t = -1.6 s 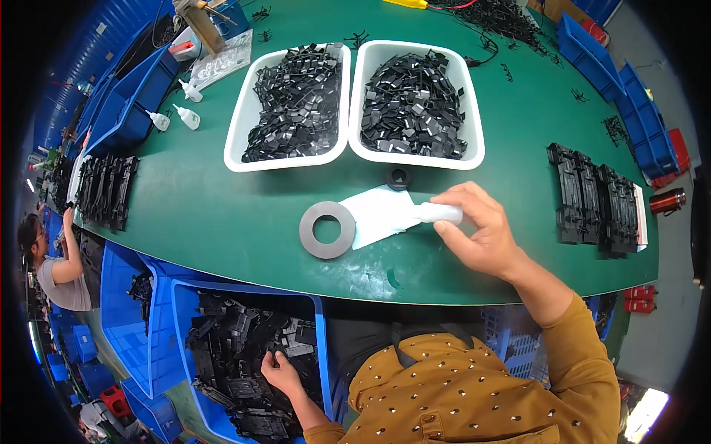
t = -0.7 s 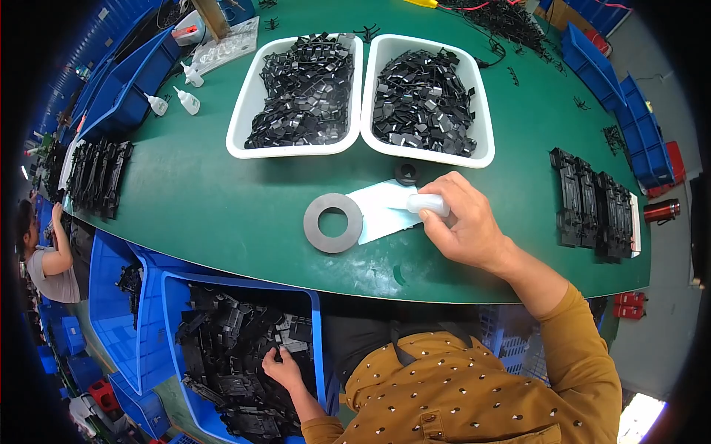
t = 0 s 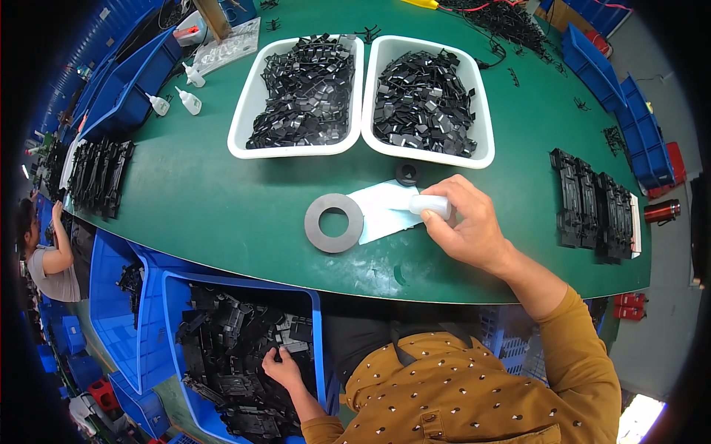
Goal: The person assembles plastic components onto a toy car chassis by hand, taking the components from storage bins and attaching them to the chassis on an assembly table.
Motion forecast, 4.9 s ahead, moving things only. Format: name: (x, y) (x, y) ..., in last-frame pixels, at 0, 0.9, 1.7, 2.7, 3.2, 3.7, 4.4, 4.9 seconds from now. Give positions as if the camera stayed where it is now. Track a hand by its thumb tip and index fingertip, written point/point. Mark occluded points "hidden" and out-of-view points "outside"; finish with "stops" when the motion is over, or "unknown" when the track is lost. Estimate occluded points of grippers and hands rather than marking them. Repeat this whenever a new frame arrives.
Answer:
small white glue bottle: (429, 205) (531, 127) (526, 119) stops
black toy car chassis: hidden hidden hidden (354, 366) (334, 382) (348, 383) (370, 376) (305, 338)
small black plastic flap: hidden hidden hidden hidden (434, 106) (393, 199) (384, 197) (402, 285)
left hand: (282, 350)/(272, 351) (276, 354)/(262, 360) (301, 357)/(272, 357) (324, 367)/(333, 351) (315, 387)/(329, 368) (316, 376)/(354, 368) (356, 412)/(374, 357) (304, 348)/(294, 310)
right hand: (430, 214)/(430, 197) (520, 133)/(523, 117) (547, 121)/(558, 116) (438, 124)/(427, 116) (438, 116)/(435, 111) (401, 197)/(398, 193) (396, 196)/(392, 193) (414, 287)/(410, 288)

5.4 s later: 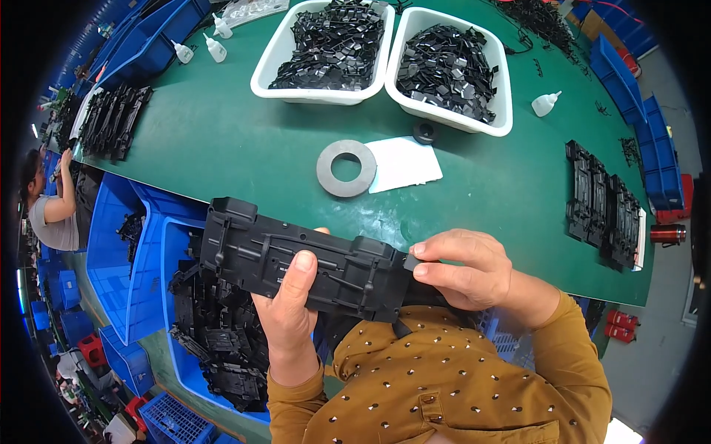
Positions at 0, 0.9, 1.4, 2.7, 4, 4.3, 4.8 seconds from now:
black toy car chassis: (304, 262) (301, 268) (306, 263) (313, 271) (296, 236) (304, 237) (309, 233)
small black plastic flap: hidden hidden hidden (439, 132) (414, 264) (412, 270) (407, 271)
left hand: (305, 257)/(288, 220) (320, 269)/(310, 233) (314, 261)/(298, 226) (317, 267)/(301, 237) (299, 223)/(290, 200) (312, 223)/(299, 202) (326, 217)/(316, 206)
right hand: (423, 268)/(420, 267) (421, 273)/(417, 269) (437, 249)/(430, 241) (454, 127)/(450, 125) (427, 266)/(421, 264) (428, 276)/(419, 272) (426, 282)/(414, 272)

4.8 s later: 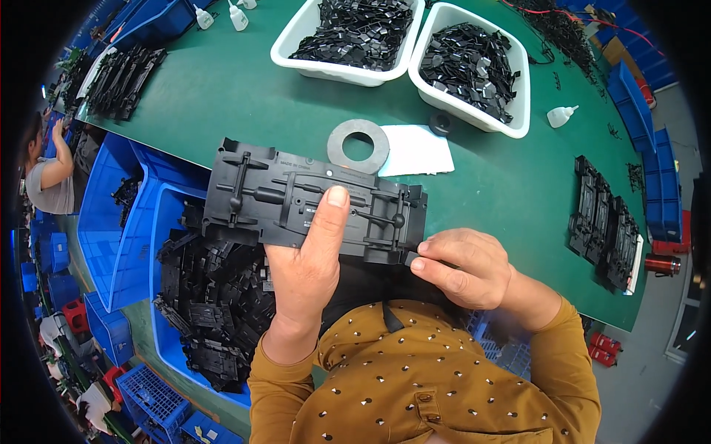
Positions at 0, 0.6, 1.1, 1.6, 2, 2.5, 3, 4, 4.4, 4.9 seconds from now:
black toy car chassis: (315, 205) (319, 205) (319, 204) (325, 229) (319, 239) (330, 241) (320, 247) (349, 244) (359, 247) (382, 252)
small black plastic flap: hidden hidden hidden hidden hidden hidden hidden (412, 142) (413, 158) (414, 230)
left hand: (336, 190)/(327, 178) (345, 193)/(340, 182) (347, 193)/(342, 184) (331, 222)/(323, 193) (333, 236)/(328, 213) (345, 236)/(347, 221) (336, 241)/(329, 218) (366, 241)/(361, 220) (382, 248)/(379, 234) (415, 265)/(413, 244)
right hand: (429, 273)/(420, 260) (431, 273)/(420, 259) (426, 272)/(416, 257) (469, 109)/(480, 112) (376, 48)/(363, 47) (381, 52)/(376, 50) (383, 51)/(379, 53) (423, 143)/(417, 137) (429, 168)/(421, 158) (433, 240)/(424, 237)

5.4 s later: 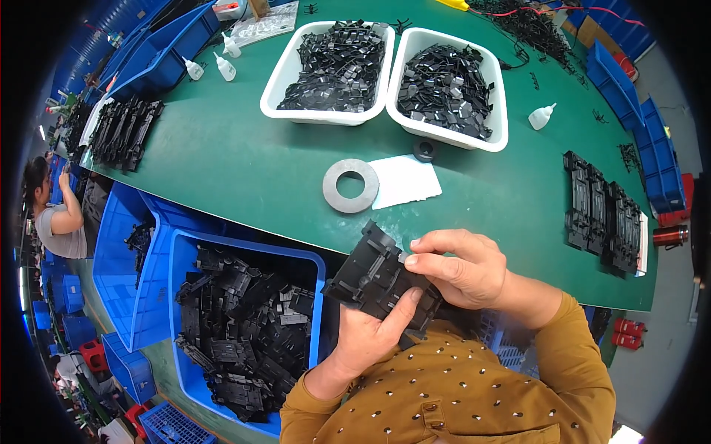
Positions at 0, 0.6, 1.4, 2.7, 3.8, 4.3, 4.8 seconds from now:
black toy car chassis: (383, 283) (381, 285) (372, 282) (363, 282) (366, 280) (366, 278) (364, 268)
small black plastic flap: (404, 256) (401, 259) (387, 253) hidden hidden hidden hidden
small black plastic flap: hidden hidden hidden (386, 108) (400, 169) (397, 169) (379, 290)
left hand: (414, 296)/(411, 269) (414, 292)/(408, 274) (407, 291)/(398, 269) (385, 282)/(381, 276) (389, 287)/(387, 281) (390, 282)/(389, 283) (400, 291)/(397, 276)
right hand: (424, 264)/(410, 264) (422, 265)/(408, 265) (408, 264)/(390, 259) (393, 111)/(392, 107) (412, 168)/(403, 164) (412, 171)/(403, 166) (403, 306)/(383, 294)

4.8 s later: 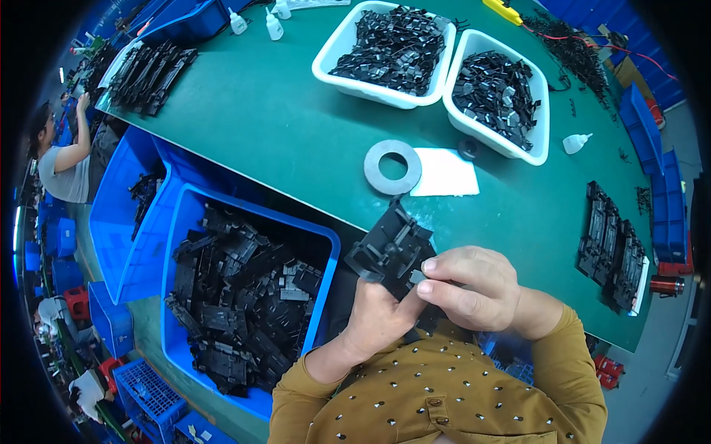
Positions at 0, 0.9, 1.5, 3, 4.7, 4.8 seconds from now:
black toy car chassis: (394, 253) (398, 256) (398, 256) (637, 263) (627, 259) (627, 259)
small black plastic flap: (417, 276) (395, 295) (396, 297) hidden hidden hidden
left hand: (427, 282)/(426, 267) (419, 299)/(422, 286) (424, 302)/(424, 293) (359, 258)/(355, 240) (267, 276)/(235, 270) (267, 270)/(240, 252)
right hand: (436, 297)/(423, 281) (420, 317)/(405, 297) (415, 315)/(404, 299) (635, 268)/(652, 268) (626, 181)/(632, 151) (607, 177)/(613, 142)

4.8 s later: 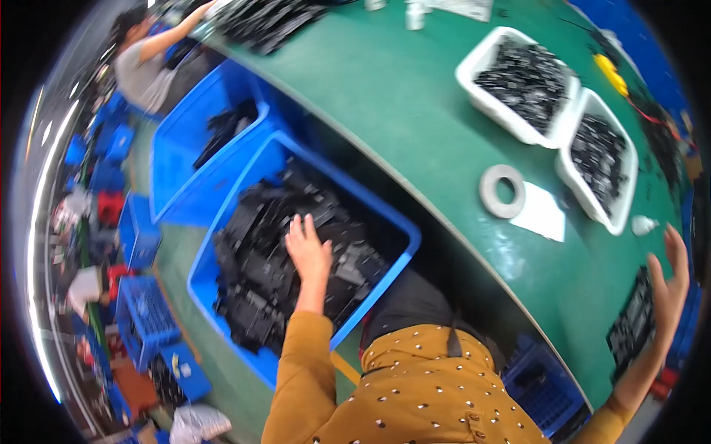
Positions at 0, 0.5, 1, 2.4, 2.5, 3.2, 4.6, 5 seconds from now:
black toy car chassis: hidden (279, 239) (345, 241) (415, 257) (415, 257) (416, 255) (464, 214) (467, 213)
small black plastic flap: hidden hidden hidden (543, 216) (541, 216) (524, 203) (506, 280) (506, 278)
left hand: (321, 249)/(301, 223) (295, 268)/(287, 263) (353, 270)/(362, 235) (426, 271)/(417, 246) (426, 271)/(417, 247) (429, 267)/(422, 249) (465, 242)/(467, 206) (474, 247)/(474, 212)
right hand: (651, 255)/(664, 225) (584, 185)/(586, 183) (588, 179)/(587, 171) (550, 222)/(546, 214) (549, 221)/(544, 213) (533, 205)/(530, 200) (504, 294)/(512, 290) (505, 294)/(512, 286)

